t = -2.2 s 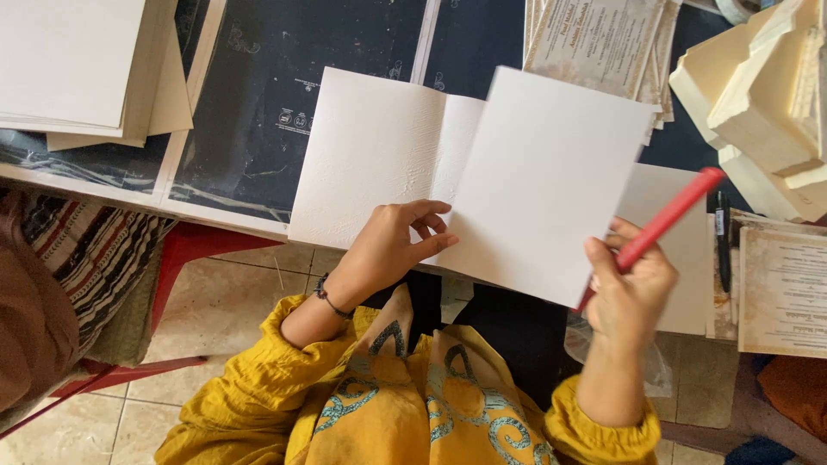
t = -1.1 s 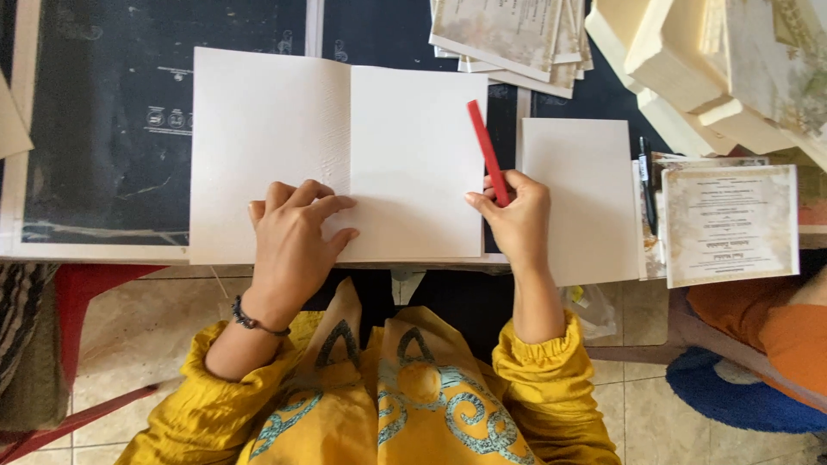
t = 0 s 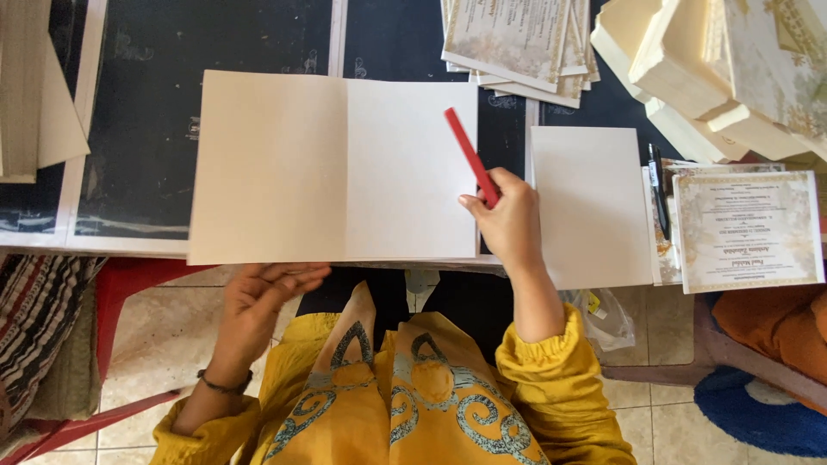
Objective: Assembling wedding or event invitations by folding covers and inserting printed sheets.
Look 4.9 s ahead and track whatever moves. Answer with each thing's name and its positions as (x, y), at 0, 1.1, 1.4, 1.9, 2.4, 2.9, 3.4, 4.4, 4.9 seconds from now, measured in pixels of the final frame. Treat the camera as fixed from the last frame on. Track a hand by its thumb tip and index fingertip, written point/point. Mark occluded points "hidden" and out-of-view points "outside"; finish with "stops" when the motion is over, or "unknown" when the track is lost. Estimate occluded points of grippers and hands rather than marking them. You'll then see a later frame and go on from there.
red creasing stick: (476, 165) (477, 163) (443, 158) (457, 190) (359, 242) (358, 225) (432, 211) (649, 109) (595, 119)
printed folding invitation cover: (340, 169) (352, 168) (375, 166) (386, 164) (398, 160) (393, 170) (395, 170) (523, 38) (520, 11)
left hand: (292, 281)/(295, 249) (260, 253)/(251, 221) (333, 173)/(336, 170) (421, 229)/(403, 164) (429, 309)/(430, 284) (424, 325)/(429, 292) (335, 230)/(314, 198) (240, 30)/outside outside
right hand: (464, 199)/(476, 189) (460, 201)/(480, 177) (432, 194)/(450, 181) (436, 227)/(459, 207) (375, 235)/(328, 222) (347, 223)/(309, 212) (420, 217)/(417, 208) (608, 97)/(615, 94) (570, 116)/(564, 113)

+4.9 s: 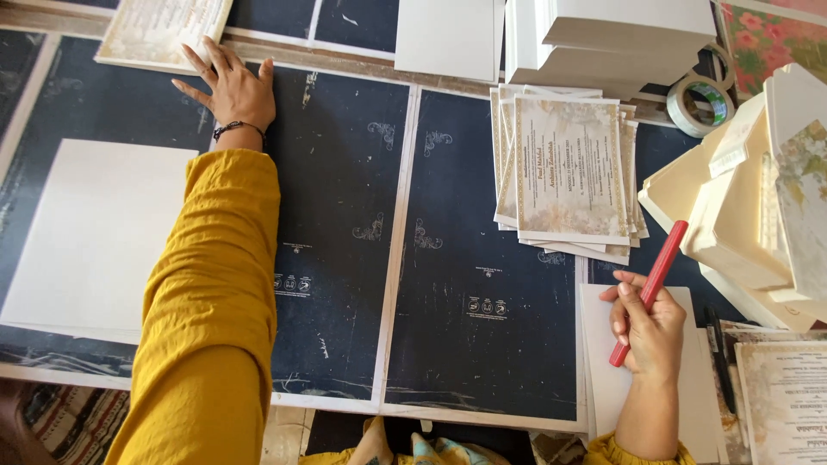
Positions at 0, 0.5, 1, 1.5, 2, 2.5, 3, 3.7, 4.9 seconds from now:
red creasing stick: (649, 292) (634, 300) (538, 363) (541, 366) (535, 364) (526, 396) outside outside outside
printed folding invitation cover: (165, 26) (269, 139) (394, 275) (389, 229) (413, 325) (388, 344) stops
left hand: (269, 56)/(215, 38) (313, 86)/(295, 52) (354, 308)/(351, 299) (472, 254)/(464, 241) (435, 403)/(433, 405) (319, 430)/(311, 442) (343, 457)/outside outside outside
right hand: (623, 284)/(615, 278) (601, 291)/(604, 286) (558, 338)/(506, 329) (534, 353)/(508, 338) (509, 362)/(506, 345) (520, 435)/(521, 424) (772, 460)/outside (787, 440)/(788, 458) (801, 444)/outside

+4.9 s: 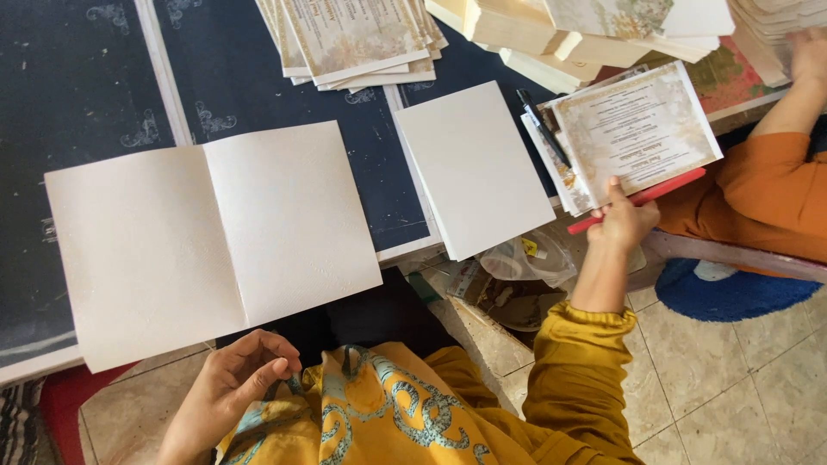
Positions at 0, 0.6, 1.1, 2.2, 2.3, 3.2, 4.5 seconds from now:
red creasing stick: (638, 199) (661, 203) (550, 151) (376, 199) (376, 198) (357, 187) (367, 146)
printed folding invitation cover: (222, 236) (222, 236) (222, 230) (225, 229) (225, 229) (228, 224) (269, 203)
blank white insert board: (476, 169) (476, 169) (479, 165) (277, 202) (277, 202) (282, 203) hidden
left hand: (284, 360)/(297, 359) (259, 375)/(270, 364) (282, 314)/(266, 294) (249, 293)/(237, 273) (247, 292)/(236, 272) (260, 346)/(274, 331) (325, 298)/(305, 243)
right hand: (610, 177)/(626, 187) (624, 183)/(640, 195) (505, 185)/(557, 175) (347, 221)/(359, 205) (347, 220)/(359, 204) (347, 225)/(362, 210) (379, 158)/(378, 148)

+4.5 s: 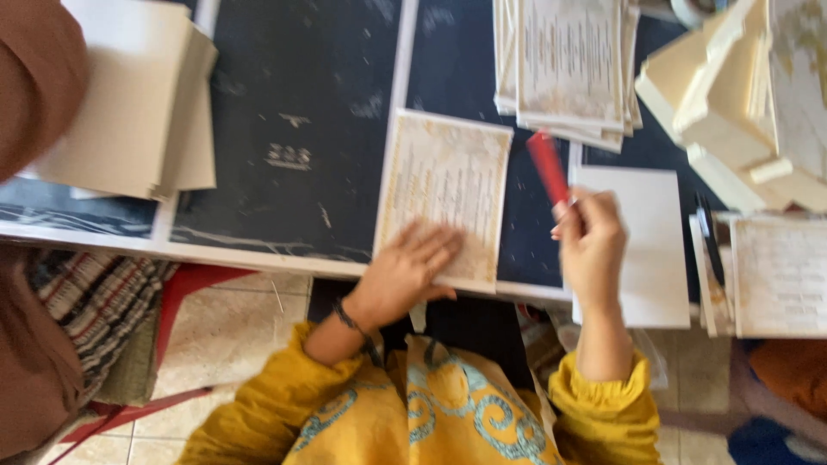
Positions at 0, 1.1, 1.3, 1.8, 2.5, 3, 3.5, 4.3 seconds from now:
red creasing stick: (558, 187) (461, 166) (446, 236) (520, 257) (618, 170) (526, 222) (522, 222) (538, 214)
printed folding invitation cover: (443, 200) (445, 205) (446, 199) (444, 196) (590, 50) stops
left hand: (454, 301)/(464, 247) (442, 305)/(455, 275) (403, 292)/(402, 232) (408, 272)/(393, 239) (395, 249)/(389, 240) (387, 232)/(379, 234) (349, 142)/(343, 148) outside
right hand: (566, 202)/(567, 193) (483, 171)/(493, 194) (482, 255)/(436, 226) (492, 253)/(500, 247) (598, 152)/(608, 159) (513, 228)/(513, 209) (508, 226)/(510, 207) (527, 212)/(524, 210)

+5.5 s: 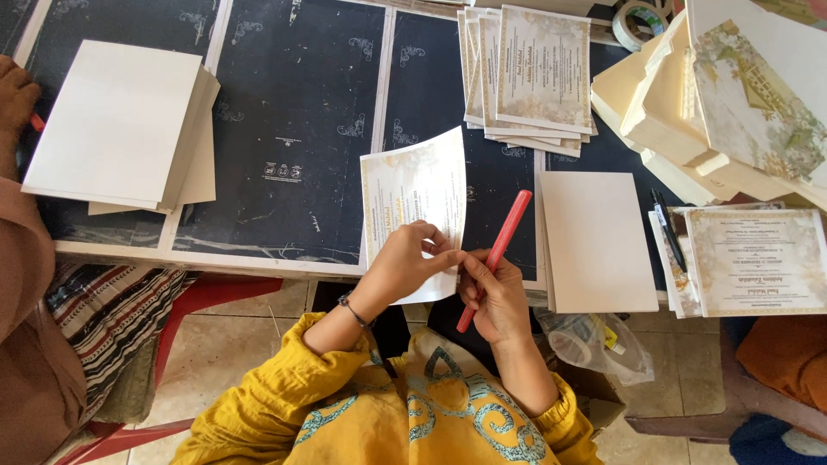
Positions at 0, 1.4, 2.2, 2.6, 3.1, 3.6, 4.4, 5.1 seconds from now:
red creasing stick: (495, 260) (664, 247) (533, 240) (519, 238) (512, 222) (503, 222) (478, 206) (458, 218)
printed folding invitation cover: (415, 213) (387, 217) (378, 213) (383, 213) (383, 212) (387, 208) (419, 200) (416, 203)
blank white insert board: (598, 242) (595, 242) (452, 215) (444, 216) (442, 215) (443, 213) (458, 195) hidden
left hand: (464, 258)/(448, 259) (276, 242)/(269, 233) (385, 267)/(390, 247) (380, 272)/(383, 249) (379, 273)/(388, 239) (381, 272)/(386, 255) (388, 234)/(397, 226) (448, 321)/(468, 287)
right hand: (466, 259)/(463, 259) (623, 262)/(656, 272) (493, 249)/(514, 235) (483, 246)/(503, 235) (486, 252)/(507, 236) (479, 251)/(496, 239) (472, 233)/(480, 230) (470, 234)/(466, 222)

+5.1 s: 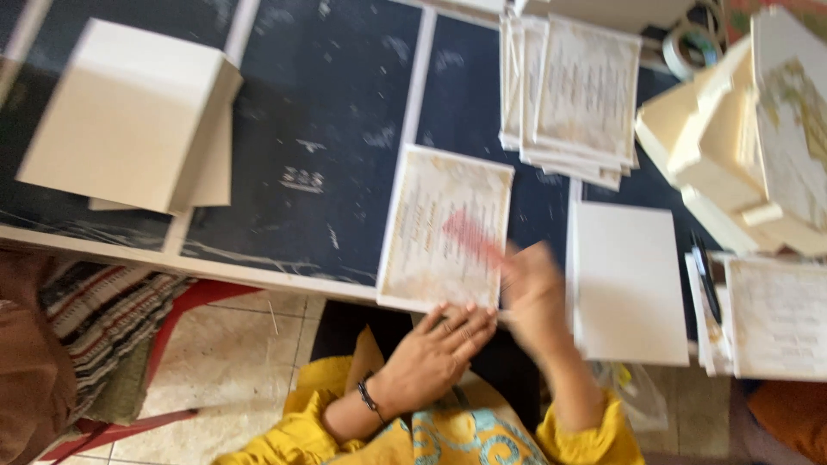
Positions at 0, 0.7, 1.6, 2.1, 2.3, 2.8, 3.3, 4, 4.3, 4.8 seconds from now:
red creasing stick: (488, 249) (424, 281) (530, 281) (693, 171) (653, 197) (514, 263) (524, 187) (512, 264) (514, 263) (576, 246)
printed folding invitation cover: (446, 230) (446, 232) (451, 231) (593, 111) (571, 102) stops
left hand: (468, 359)/(494, 326) (460, 354)/(476, 343) (424, 304)/(407, 262) (413, 281)/(406, 261) (411, 279)/(404, 257) (415, 257)/(408, 251) (416, 251)/(410, 251) (414, 251)/(405, 248) (407, 249)/(405, 248) (398, 242)/(397, 250)
right hand: (500, 268)/(497, 254) (443, 278)/(411, 261) (501, 273)/(505, 261) (653, 173)/(670, 172) (622, 188)/(630, 191) (496, 259)/(512, 248) (514, 197)/(530, 180) (498, 258)/(512, 246) (498, 259)/(509, 247) (569, 256)/(574, 253)

